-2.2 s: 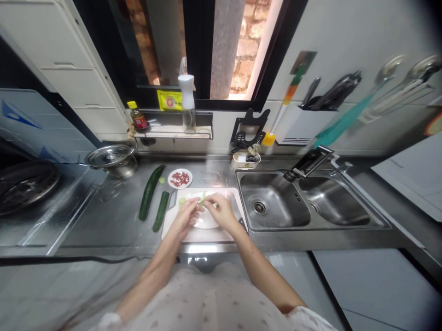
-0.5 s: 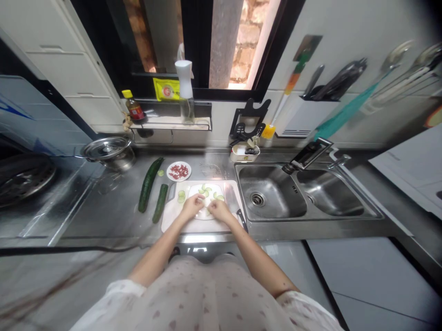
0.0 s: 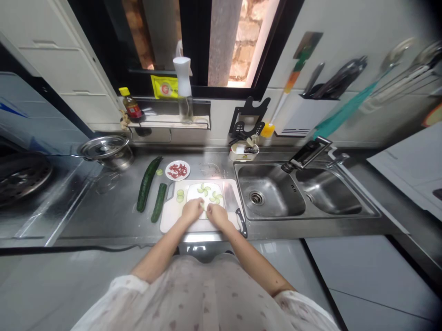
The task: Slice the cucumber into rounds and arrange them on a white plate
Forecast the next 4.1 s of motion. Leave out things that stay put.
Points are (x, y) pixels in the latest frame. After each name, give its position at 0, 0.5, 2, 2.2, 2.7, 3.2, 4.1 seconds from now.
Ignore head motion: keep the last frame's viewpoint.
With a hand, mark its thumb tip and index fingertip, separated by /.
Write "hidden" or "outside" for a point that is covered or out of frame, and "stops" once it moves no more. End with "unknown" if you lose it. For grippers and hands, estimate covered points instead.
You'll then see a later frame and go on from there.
left hand: (201, 207)/(203, 203) (202, 207)/(203, 204) (198, 202)/(199, 200) (182, 193)/(183, 192) (179, 197)/(178, 196) (179, 199)/(177, 197) (187, 194)/(185, 192)
right hand: (209, 210)/(208, 211) (207, 212)/(205, 212) (207, 212)/(206, 213) (207, 213)/(207, 214) (208, 210)/(206, 211) (208, 207)/(206, 208) (205, 199)/(203, 195)

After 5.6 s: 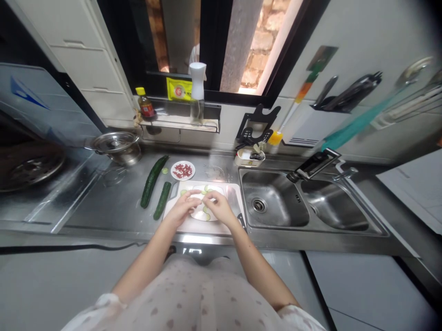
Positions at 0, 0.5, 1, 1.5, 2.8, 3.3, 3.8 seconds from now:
thin cucumber slice: (202, 200) (204, 201) (206, 207) (207, 214) stops
left hand: (202, 201)/(201, 192) (204, 204)/(202, 196) (202, 209)/(204, 204) (201, 212)/(204, 212) (201, 215)/(205, 216) stops
right hand: (205, 199)/(204, 201) (208, 202)/(206, 204) (209, 206)/(208, 207) (210, 209)/(208, 211) (210, 214)/(210, 216) stops

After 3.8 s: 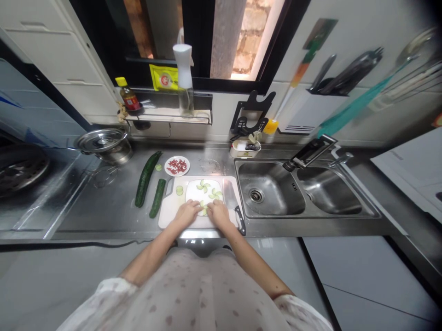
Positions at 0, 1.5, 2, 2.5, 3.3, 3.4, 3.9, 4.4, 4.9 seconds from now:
thin cucumber slice: hidden (179, 190) (179, 190) (180, 190) (191, 193) (193, 192) (195, 194) (195, 191) (195, 187)
left hand: (197, 211)/(204, 210) (199, 207)/(202, 209) (178, 192)/(176, 189) (179, 192)/(178, 190) (189, 193)/(187, 188) (191, 194)/(190, 188) (190, 189)/(189, 190) (194, 189)/(195, 189) (195, 191)/(192, 183)
right hand: (208, 208)/(209, 209) (208, 207)/(208, 206) (211, 205)/(209, 206) (212, 206)/(210, 208) (203, 195)/(201, 192) (199, 195)/(197, 191) (199, 191)/(198, 194) stops

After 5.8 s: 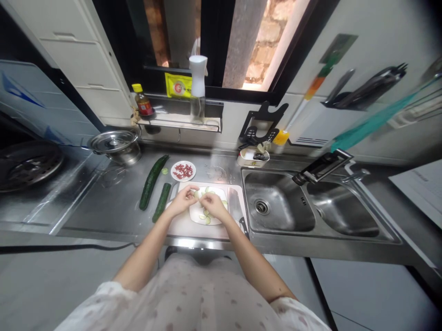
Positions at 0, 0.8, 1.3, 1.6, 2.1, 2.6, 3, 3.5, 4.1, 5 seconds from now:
left hand: (198, 198)/(198, 190) (192, 199)/(197, 193) (192, 198)/(197, 193) (194, 198)/(196, 193) (193, 198)/(195, 195) (187, 196)/(190, 192) (193, 199)/(195, 196) (194, 199)/(196, 197) (195, 199)/(197, 196) (183, 195)/(183, 193)

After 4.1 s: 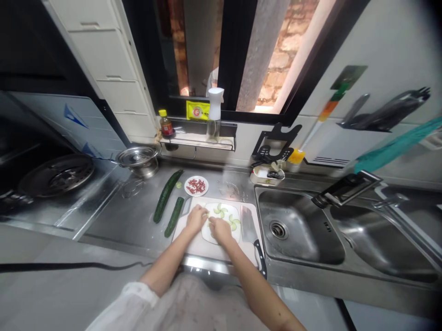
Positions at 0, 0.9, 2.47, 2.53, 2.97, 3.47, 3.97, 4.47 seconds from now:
thin cucumber slice: hidden (195, 208) (211, 210) (211, 210) (212, 207) (212, 207) (212, 211) (208, 215)
left hand: (206, 215)/(208, 213) (195, 211)/(194, 209) (208, 202)/(215, 210) (209, 203)/(215, 209) (211, 209)/(212, 201) (213, 211)/(209, 200) (210, 212)/(207, 203) (204, 216)/(206, 211)
right hand: (212, 223)/(210, 221) (219, 224)/(216, 225) (216, 204)/(214, 207) (216, 205)/(214, 207) (215, 205)/(213, 210) (216, 206)/(214, 209) (216, 208)/(216, 212) (213, 213)/(214, 215)

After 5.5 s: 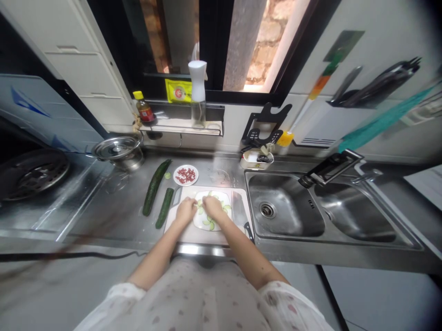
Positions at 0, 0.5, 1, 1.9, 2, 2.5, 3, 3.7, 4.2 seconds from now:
left hand: (194, 206)/(197, 204) (196, 211)/(201, 209) (197, 211)/(200, 210) (197, 210)/(199, 211) (197, 210)/(199, 211) (197, 211)/(199, 211) (195, 206)/(200, 204) (190, 178)/(191, 177) (194, 175)/(192, 174)
right hand: (203, 204)/(204, 203) (206, 205)/(206, 205) (207, 205)/(207, 206) (207, 204)/(207, 206) (207, 204)/(207, 206) (212, 211)/(212, 212) (214, 211)/(213, 212) (222, 211)/(219, 213) (227, 213)/(224, 215)

